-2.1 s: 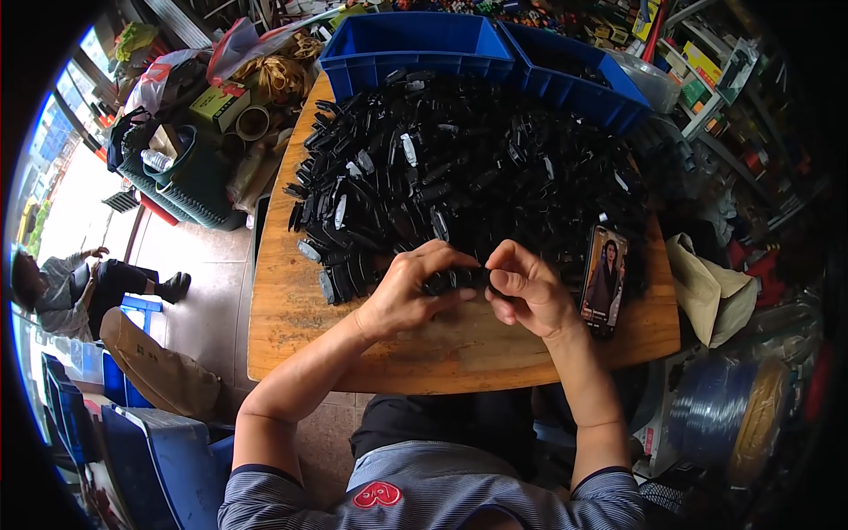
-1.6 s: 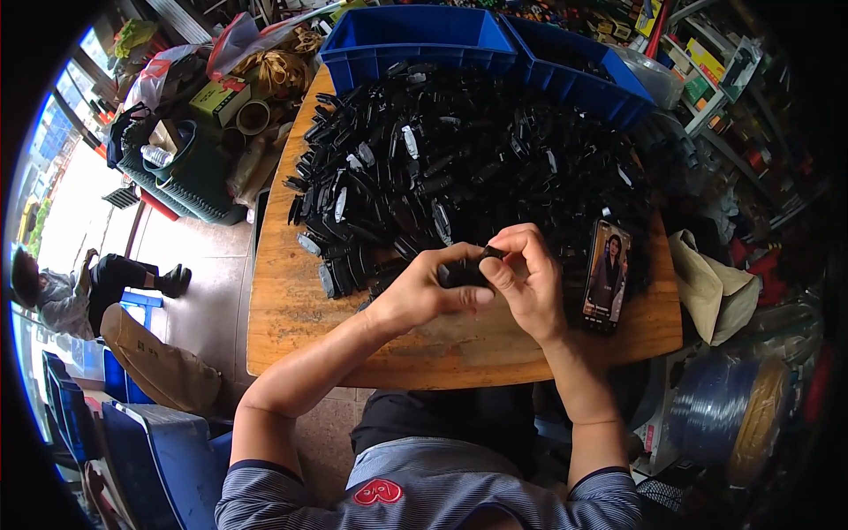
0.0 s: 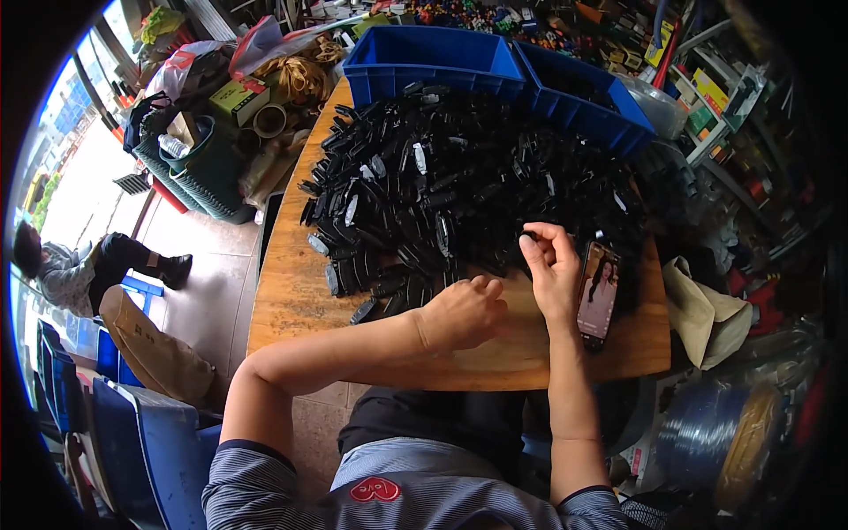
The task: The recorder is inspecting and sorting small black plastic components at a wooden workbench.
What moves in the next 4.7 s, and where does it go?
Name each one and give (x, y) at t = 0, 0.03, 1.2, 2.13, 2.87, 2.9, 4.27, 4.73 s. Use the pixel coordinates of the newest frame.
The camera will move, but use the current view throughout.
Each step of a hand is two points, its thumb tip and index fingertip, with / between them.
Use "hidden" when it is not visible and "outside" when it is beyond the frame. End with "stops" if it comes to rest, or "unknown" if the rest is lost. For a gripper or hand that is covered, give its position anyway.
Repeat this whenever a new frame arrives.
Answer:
bunch of black plastic components: hidden hidden (456, 249) (448, 261) (396, 210) (393, 214) (443, 270) (445, 264)
small black plastic component: (530, 238) (532, 238) (477, 244) (460, 255) hidden hidden hidden hidden
small black plastic component: hidden hidden hidden hidden (475, 279) (466, 280) (473, 258) (470, 260)
left hand: (492, 323)/(488, 312) (493, 324)/(485, 314) (451, 268)/(458, 244) (456, 271)/(465, 248) (401, 219)/(419, 198) (399, 221)/(416, 200) (455, 289)/(448, 261) (456, 283)/(459, 251)
right hand: (529, 237)/(532, 226) (527, 239)/(531, 229) (500, 244)/(490, 230) (461, 273)/(453, 240) (476, 291)/(470, 271) (473, 291)/(464, 269) (485, 250)/(472, 247) (485, 251)/(475, 246)

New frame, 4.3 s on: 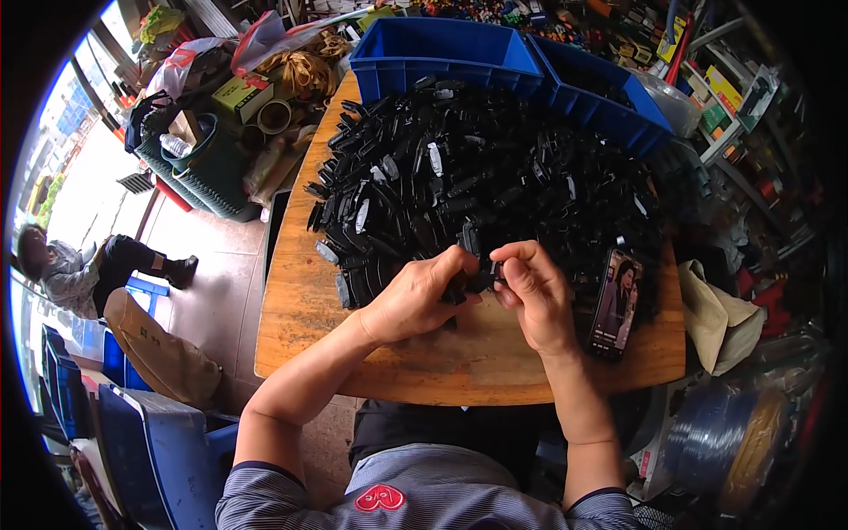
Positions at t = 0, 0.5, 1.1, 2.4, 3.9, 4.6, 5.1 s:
bunch of black plastic components: (461, 282) (464, 277) (461, 283) (457, 271) (460, 284) (595, 48) hidden
small black plastic component: hidden hidden hidden (527, 258) (489, 267) hidden hidden
left hand: (474, 302)/(467, 274) (475, 296)/(478, 262) (483, 304)/(483, 267) (473, 290)/(476, 263) (478, 304)/(479, 282) (604, 42)/(594, 35) (472, 267)/(468, 240)
right hand: (507, 264)/(493, 260) (507, 265)/(495, 258) (493, 286)/(484, 261) (517, 273)/(525, 262) (479, 280)/(481, 265) (498, 304)/(494, 286) (516, 287)/(514, 256)

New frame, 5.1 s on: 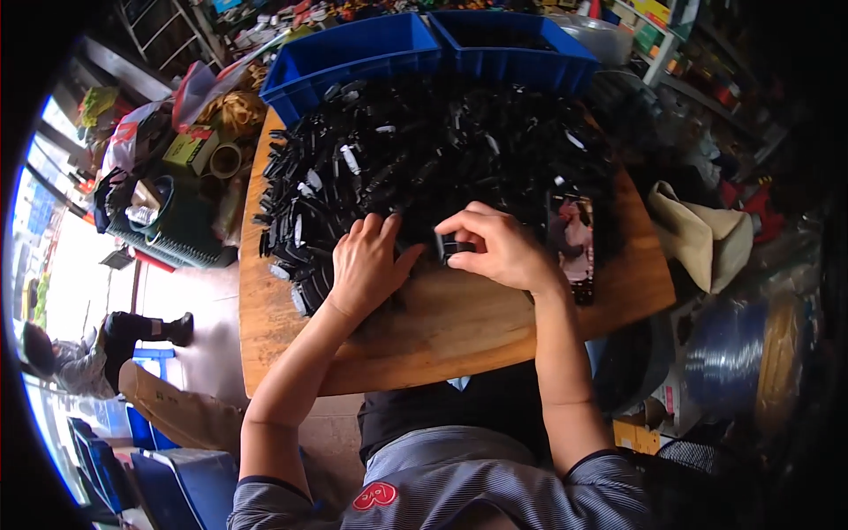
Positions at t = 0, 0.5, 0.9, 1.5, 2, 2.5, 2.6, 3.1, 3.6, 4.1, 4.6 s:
second bunch of black plastic components: (453, 246) (416, 239) (412, 245) (414, 249) (410, 245) (406, 253) (407, 258) (390, 226) (424, 288) (398, 266) (398, 257)
small black plastic component: hidden (448, 287) (448, 287) (448, 287) (448, 287) (448, 287) (448, 287) (448, 287) (454, 252) (421, 252) (427, 248)
left hand: (414, 251)/(403, 226) (409, 251)/(404, 221) (409, 266)/(414, 235) (420, 268)/(414, 243) (414, 265)/(404, 232) (415, 270)/(407, 240) (411, 274)/(404, 245) (399, 244)/(409, 229) (419, 289)/(421, 271) (419, 272)/(423, 231) (415, 268)/(413, 236)
right hand: (458, 258)/(447, 229) (417, 263)/(416, 237) (433, 239)/(435, 223) (430, 244)/(419, 234) (443, 227)/(432, 223) (430, 240)/(427, 243) (426, 244)/(424, 247) (430, 255)/(438, 227) (456, 255)/(462, 242) (445, 232)/(438, 227) (443, 239)/(442, 237)

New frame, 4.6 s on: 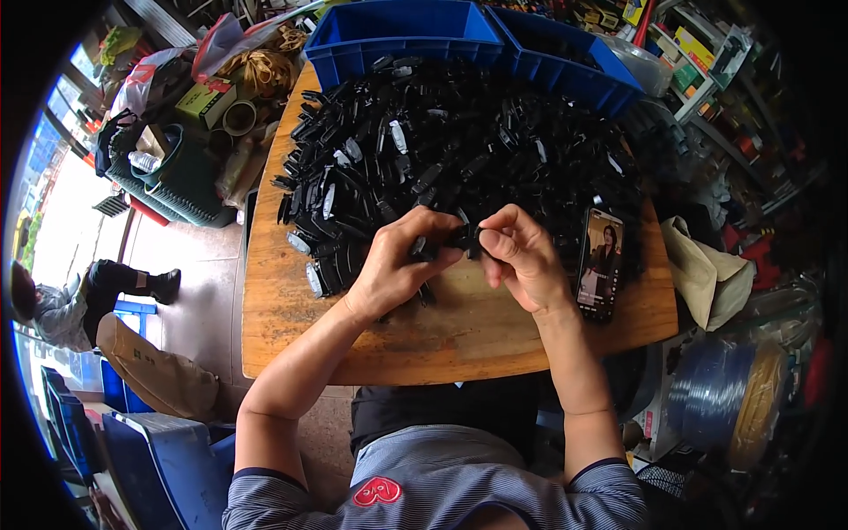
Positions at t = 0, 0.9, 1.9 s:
second bunch of black plastic components: (435, 245) (420, 245) (386, 235)
left hand: (451, 259)/(454, 226) (461, 261)/(460, 246) (404, 252)/(403, 231)
right hand: (490, 235)/(487, 233) (460, 247)/(457, 221) (491, 245)/(489, 226)

